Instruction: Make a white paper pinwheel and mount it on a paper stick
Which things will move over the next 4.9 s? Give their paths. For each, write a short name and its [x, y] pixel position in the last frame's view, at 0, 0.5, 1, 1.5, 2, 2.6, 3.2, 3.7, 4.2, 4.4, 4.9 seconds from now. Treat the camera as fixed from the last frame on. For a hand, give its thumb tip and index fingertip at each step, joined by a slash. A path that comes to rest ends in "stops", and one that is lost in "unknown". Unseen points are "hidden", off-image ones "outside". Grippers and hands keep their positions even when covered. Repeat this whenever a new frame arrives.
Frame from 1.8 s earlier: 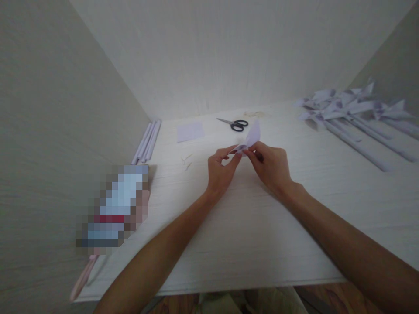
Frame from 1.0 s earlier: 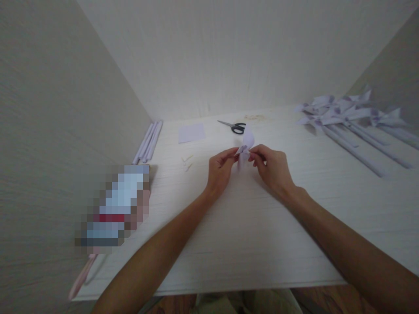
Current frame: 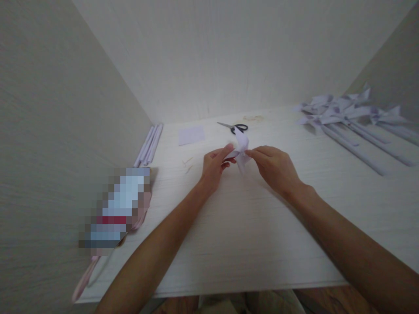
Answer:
left hand: [232, 144]/[236, 152] [243, 159]/[237, 147] [238, 155]/[233, 147] [237, 157]/[231, 148] [238, 157]/[232, 150] [237, 157]/[232, 150] [239, 159]/[236, 152] [239, 160]/[237, 151] [238, 161]/[236, 154] [238, 161]/[236, 153] [237, 155]/[240, 153]
right hand: [255, 156]/[244, 156] [255, 154]/[248, 154] [250, 157]/[246, 158] [250, 161]/[245, 164] [249, 160]/[246, 163] [248, 160]/[246, 163] [249, 159]/[248, 162] [251, 158]/[247, 160] [249, 159]/[248, 160] stops

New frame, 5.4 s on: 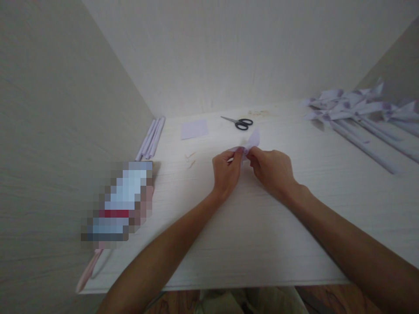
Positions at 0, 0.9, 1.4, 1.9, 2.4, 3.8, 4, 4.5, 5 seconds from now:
left hand: [243, 148]/[246, 165] [243, 149]/[250, 155] [244, 150]/[250, 156] [245, 149]/[252, 158] [245, 150]/[253, 157] [240, 147]/[246, 155] [241, 148]/[246, 156] [241, 149]/[245, 159] [237, 147]/[242, 157]
right hand: [252, 156]/[251, 159] [253, 156]/[251, 158] [253, 156]/[251, 157] [252, 155]/[250, 157] [252, 154]/[250, 159] [254, 154]/[260, 152] [255, 153]/[262, 151] [255, 153]/[263, 151] [250, 154]/[249, 151]

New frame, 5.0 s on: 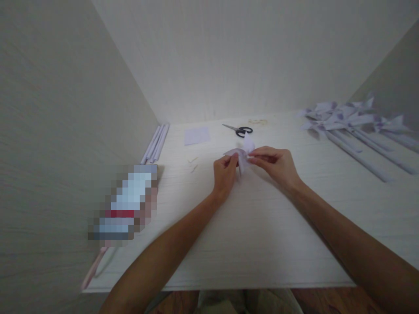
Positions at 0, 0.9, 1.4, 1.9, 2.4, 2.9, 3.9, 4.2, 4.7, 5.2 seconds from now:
white paper pinwheel head: [244, 154] [246, 154] [246, 156] [248, 159] [247, 157] [248, 159] [249, 160] [246, 158] [248, 160] [249, 161]
left hand: [238, 153]/[242, 163] [242, 154]/[246, 160] [243, 161]/[252, 161] [244, 161]/[245, 160] [245, 160]/[245, 158] [248, 162]/[247, 160] [247, 163]/[246, 162] [245, 159]/[244, 159] [246, 162]/[245, 160] [247, 164]/[245, 163]
right hand: [250, 160]/[249, 157] [252, 156]/[252, 163] [253, 159]/[253, 164] [253, 158]/[252, 162] [253, 158]/[252, 164] [251, 158]/[251, 168] [253, 163]/[253, 169] [251, 160]/[251, 162] [252, 162]/[254, 164] [249, 165]/[252, 166]

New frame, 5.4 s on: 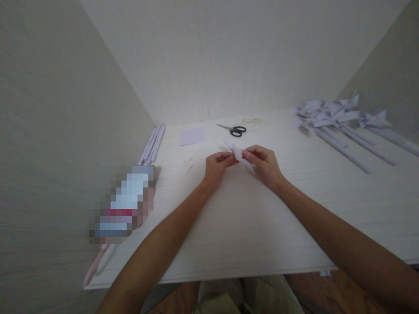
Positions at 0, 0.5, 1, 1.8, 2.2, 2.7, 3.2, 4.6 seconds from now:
white paper pinwheel head: [237, 154] [236, 153] [236, 152] [227, 151] [230, 153] [233, 149] [238, 152] [237, 155]
left hand: [237, 157]/[235, 155] [237, 156]/[235, 155] [236, 156]/[235, 155] [229, 152]/[229, 151] [230, 156]/[229, 154] [232, 152]/[232, 154] [237, 156]/[238, 158] [239, 158]/[239, 160]
right hand: [244, 155]/[244, 156] [240, 159]/[241, 156] [241, 158]/[242, 155] [251, 147]/[249, 146] [252, 147]/[250, 143] [252, 146]/[255, 136] [240, 161]/[246, 141] [253, 148]/[249, 140]

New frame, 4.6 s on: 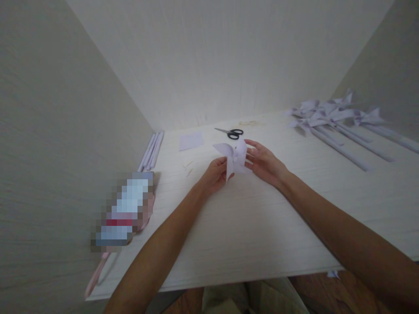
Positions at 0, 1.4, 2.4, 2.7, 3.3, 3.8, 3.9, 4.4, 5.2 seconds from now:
white paper pinwheel head: [234, 158] [240, 166] stops
right hand: [250, 151]/[245, 143] [240, 169]/[241, 162] [241, 166]/[241, 160] [240, 168]/[241, 162] [240, 162]/[243, 159] [242, 163]/[245, 159] [241, 165]/[244, 161] [239, 167]/[242, 163] [239, 168]/[242, 163]

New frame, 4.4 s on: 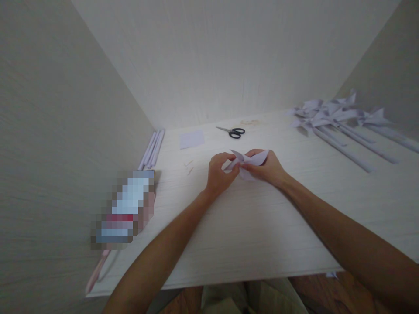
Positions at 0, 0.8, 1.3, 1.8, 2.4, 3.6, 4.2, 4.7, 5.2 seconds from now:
white paper pinwheel head: [244, 161] [242, 162] [243, 163] [242, 162] [241, 159] [243, 154] [242, 154] [243, 154] [247, 148]
rolled white paper stick: [151, 150] [151, 150] [151, 150] [151, 150] [151, 150] [151, 150] [156, 138] [161, 131] [199, 126]
left hand: [238, 165]/[239, 161] [237, 165]/[239, 161] [236, 167]/[238, 164] [236, 166]/[237, 161] [236, 161]/[233, 153] [153, 145]/[151, 141] [160, 146]/[158, 143] [164, 137]/[160, 135] [199, 128]/[202, 129]
right hand: [241, 166]/[244, 162] [240, 167]/[244, 162] [240, 168]/[243, 164] [240, 167]/[242, 163] [241, 161]/[241, 158] [244, 157]/[242, 155] [243, 157]/[241, 156] [243, 156]/[242, 155] [250, 148]/[251, 146]

